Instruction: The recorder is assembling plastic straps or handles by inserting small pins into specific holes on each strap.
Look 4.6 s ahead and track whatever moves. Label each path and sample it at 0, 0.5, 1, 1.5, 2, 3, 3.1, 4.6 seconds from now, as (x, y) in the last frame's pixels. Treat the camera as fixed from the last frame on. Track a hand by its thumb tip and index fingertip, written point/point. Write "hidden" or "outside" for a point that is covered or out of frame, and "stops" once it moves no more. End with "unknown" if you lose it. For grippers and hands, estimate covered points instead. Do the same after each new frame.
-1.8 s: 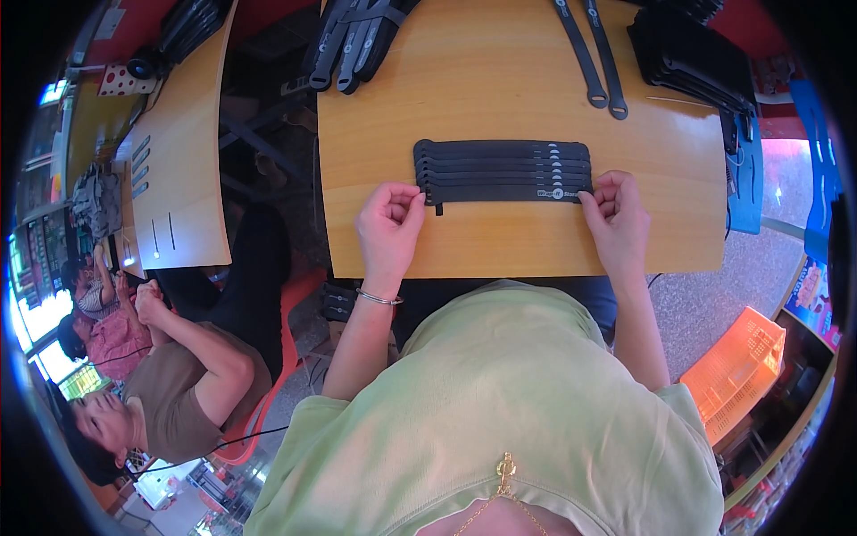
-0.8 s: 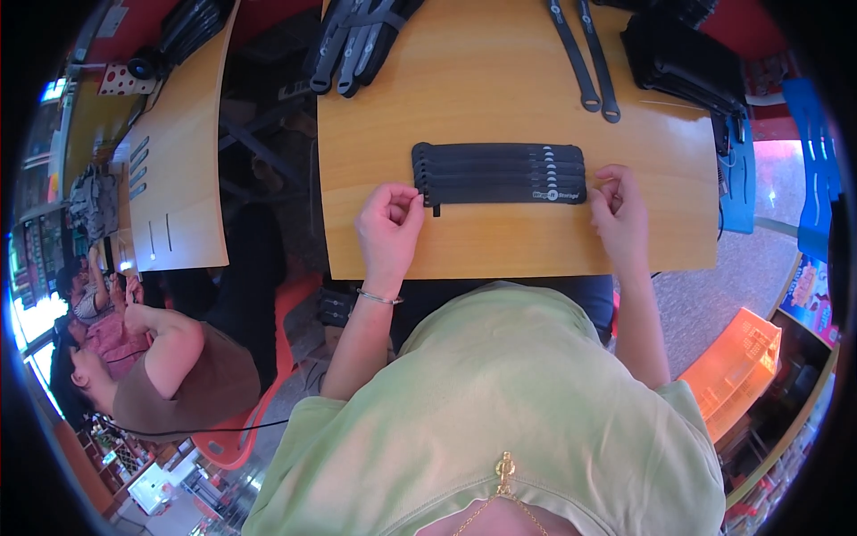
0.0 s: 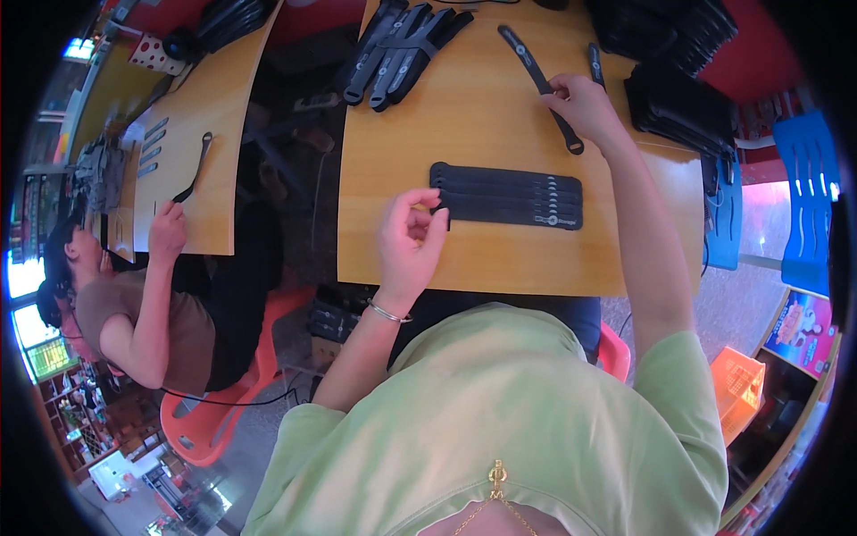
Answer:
black strap with white logo: (544, 88) (574, 169) (526, 234) (514, 245) (511, 229) (506, 224) stops
left hand: (446, 212)/(436, 192) (500, 205)/(502, 188) (457, 233)/(460, 221) (443, 240)/(448, 233) (438, 220)/(437, 216) (433, 216)/(430, 214) stops
right hand: (549, 98)/(556, 87) (559, 166)/(560, 155) (604, 226)/(606, 217) (595, 249)/(592, 236) (593, 241)/(593, 228) (587, 233)/(590, 222) stops

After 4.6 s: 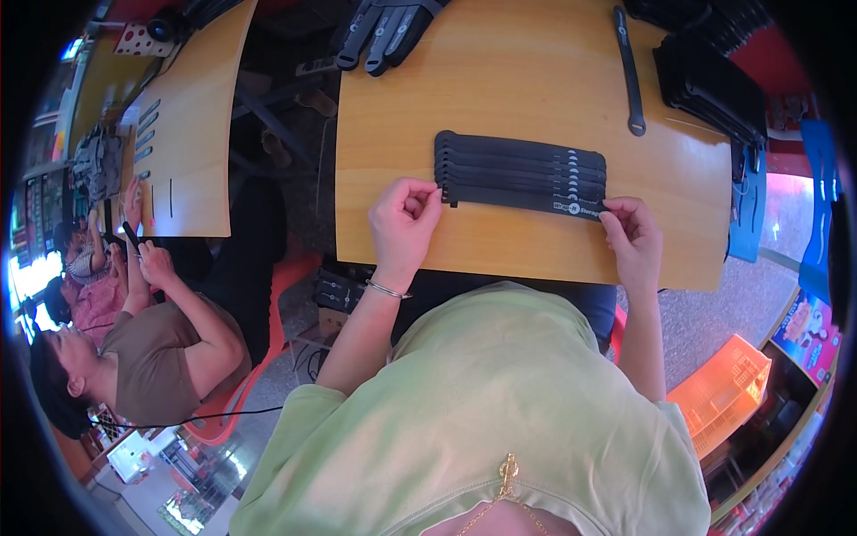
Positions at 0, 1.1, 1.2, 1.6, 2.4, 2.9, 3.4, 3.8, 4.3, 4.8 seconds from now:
black strap with white logo: (629, 70) (629, 70) (629, 70) (629, 70) (629, 70) (600, 61) (619, 198) (543, 235) (529, 217) (521, 213)
right hand: (608, 212)/(611, 201) (603, 207)/(612, 202) (604, 206)/(613, 204) (601, 206)/(614, 202) (615, 201)/(626, 190) (617, 82)/(628, 67) (560, 205)/(564, 190) (611, 235)/(615, 226) (612, 236)/(615, 226) (607, 228)/(608, 216)

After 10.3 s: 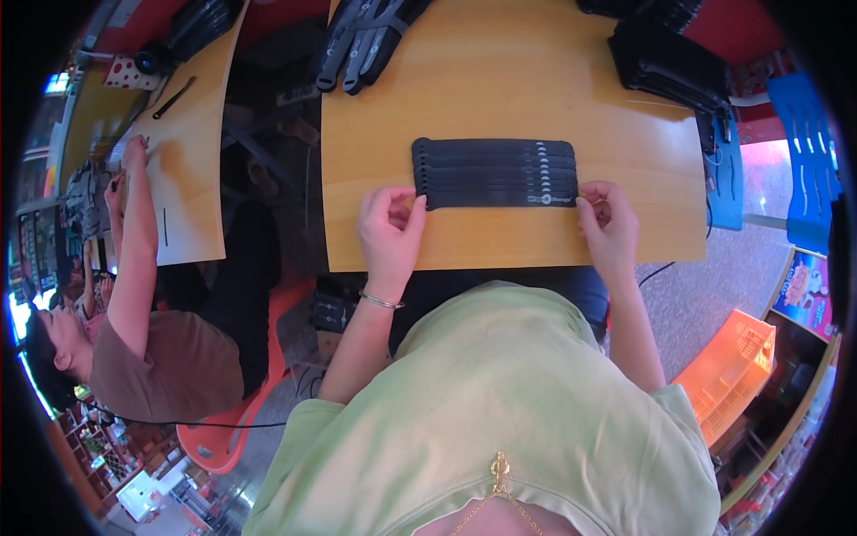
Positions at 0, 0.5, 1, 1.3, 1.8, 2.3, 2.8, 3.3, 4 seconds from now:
sheet of overlapping black straps: (494, 173) (494, 173) (494, 173) (494, 173) (486, 172) (489, 174) (480, 184) (568, 175) (668, 159)
left hand: (421, 199)/(416, 191) (497, 179)/(494, 134) (493, 166)/(478, 122) (478, 175)/(452, 121) (474, 172)/(449, 125) (473, 170)/(448, 124) (476, 180)/(431, 117) (504, 154)/(464, 97) (547, 68)/(587, 100)
right hand: (584, 199)/(590, 183) (509, 180)/(512, 131) (483, 183)/(490, 125) (514, 179)/(528, 122) (559, 141)/(575, 133) (557, 143)/(572, 148) (517, 166)/(544, 163) (644, 159)/(654, 158) (712, 196)/(718, 183)

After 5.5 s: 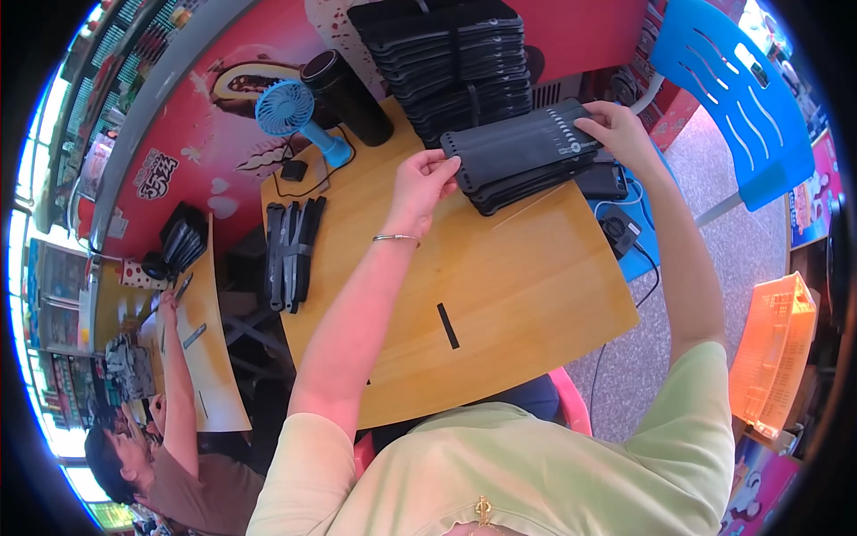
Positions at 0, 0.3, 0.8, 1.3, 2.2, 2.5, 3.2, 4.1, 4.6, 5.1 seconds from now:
sheet of overlapping black straps: (520, 146) (518, 146) (517, 146) (516, 147) (515, 148) (516, 148) (520, 156) (491, 155) (492, 154) (493, 148)
left hand: (461, 156)/(456, 154) (461, 157)/(455, 156) (459, 156)/(453, 155) (458, 155)/(453, 156) (460, 158)/(450, 156) (456, 163)/(437, 157) (489, 207)/(425, 135) (490, 191)/(435, 135) (482, 183)/(452, 142) (478, 180)/(461, 150)
right hand: (582, 119)/(586, 109) (581, 119)/(586, 108) (579, 119)/(584, 107) (577, 121)/(584, 108) (576, 124)/(585, 109) (577, 124)/(586, 107) (507, 191)/(454, 129) (506, 183)/(452, 124) (504, 177)/(452, 123) (503, 173)/(454, 121)

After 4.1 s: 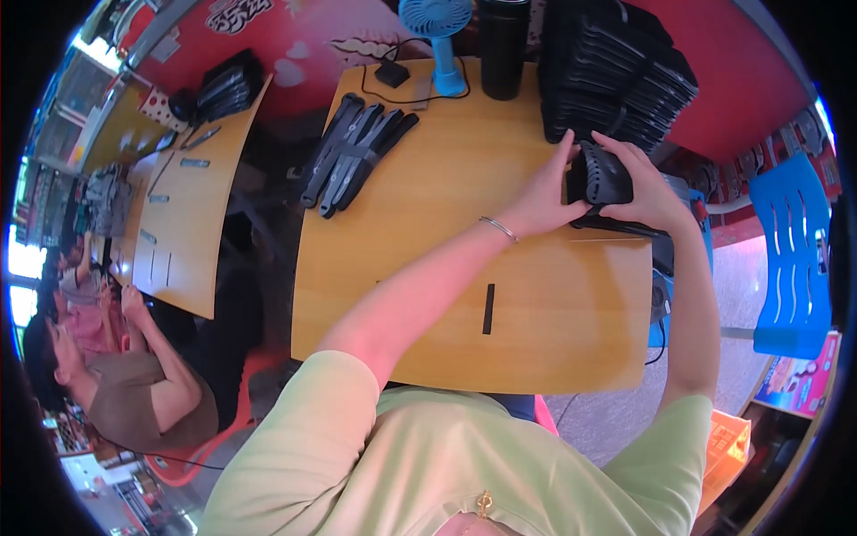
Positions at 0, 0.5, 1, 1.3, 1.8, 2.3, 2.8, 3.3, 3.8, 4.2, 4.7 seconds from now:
sheet of overlapping black straps: (616, 178) (616, 178) (621, 173) (615, 178) (614, 186) (630, 191) stops
left hand: (592, 206)/(573, 126) (587, 194)/(580, 141) (586, 189)/(585, 154) (583, 186)/(586, 154) (574, 184)/(583, 151) (592, 178)/(592, 139) unknown
right hand: (613, 209)/(602, 130) (616, 203)/(602, 129) (617, 200)/(604, 128) (617, 206)/(602, 133) (615, 214)/(599, 139) (649, 233)/(656, 150) (677, 227)/(684, 190) (678, 222)/(679, 193) (701, 251)/(704, 237) (567, 304)/(565, 310) (559, 297)/(560, 298)

